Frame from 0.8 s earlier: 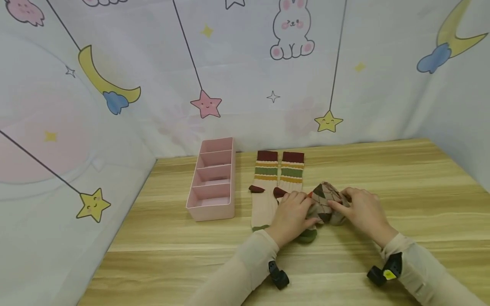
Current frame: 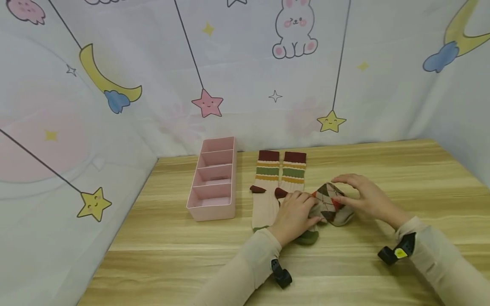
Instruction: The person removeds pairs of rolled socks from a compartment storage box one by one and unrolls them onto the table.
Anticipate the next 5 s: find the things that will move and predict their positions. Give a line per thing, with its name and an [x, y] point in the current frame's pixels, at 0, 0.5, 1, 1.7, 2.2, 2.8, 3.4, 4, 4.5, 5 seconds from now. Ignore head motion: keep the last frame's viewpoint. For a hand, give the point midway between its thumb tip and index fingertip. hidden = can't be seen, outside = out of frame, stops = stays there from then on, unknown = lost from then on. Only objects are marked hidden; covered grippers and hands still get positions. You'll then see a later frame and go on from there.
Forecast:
beige argyle sock: [331, 204] [330, 204] [329, 207] [327, 208] [325, 210] [326, 214] [327, 214] [324, 213] stops
left hand: [314, 209] [314, 206] [316, 209] [307, 203] [307, 203] [307, 208] [311, 209] [313, 225] [313, 228] [313, 230]
right hand: [327, 189] [323, 196] [325, 198] [325, 204] [326, 209] [324, 211] [324, 207] [325, 205] [324, 194] [322, 186]

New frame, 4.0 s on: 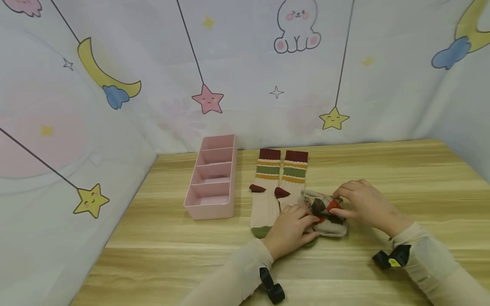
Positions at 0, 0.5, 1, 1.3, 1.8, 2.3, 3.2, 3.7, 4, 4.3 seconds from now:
beige argyle sock: [325, 213] [327, 212] [327, 210] [327, 209] [327, 210] [327, 210] [327, 204] stops
right hand: [326, 205] [325, 194] [324, 186] [323, 189] [321, 191] [323, 186] [326, 171] [324, 169] [321, 171] [321, 173]

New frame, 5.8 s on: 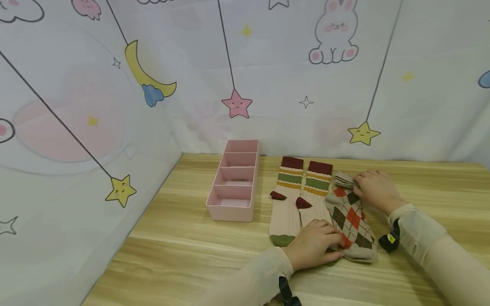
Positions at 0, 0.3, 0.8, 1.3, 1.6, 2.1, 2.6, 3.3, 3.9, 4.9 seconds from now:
beige argyle sock: [351, 218] [351, 217] [351, 214] [350, 212] [351, 213] [351, 213] [350, 211] [351, 205] [361, 201] [393, 215]
left hand: [336, 248] [337, 248] [337, 248] [337, 249] [338, 250] [338, 247] [337, 245] [337, 236] [350, 236] [383, 254]
right hand: [348, 182] [353, 181] [355, 168] [353, 166] [352, 167] [352, 163] [347, 166] [352, 161] [364, 158] [384, 166]

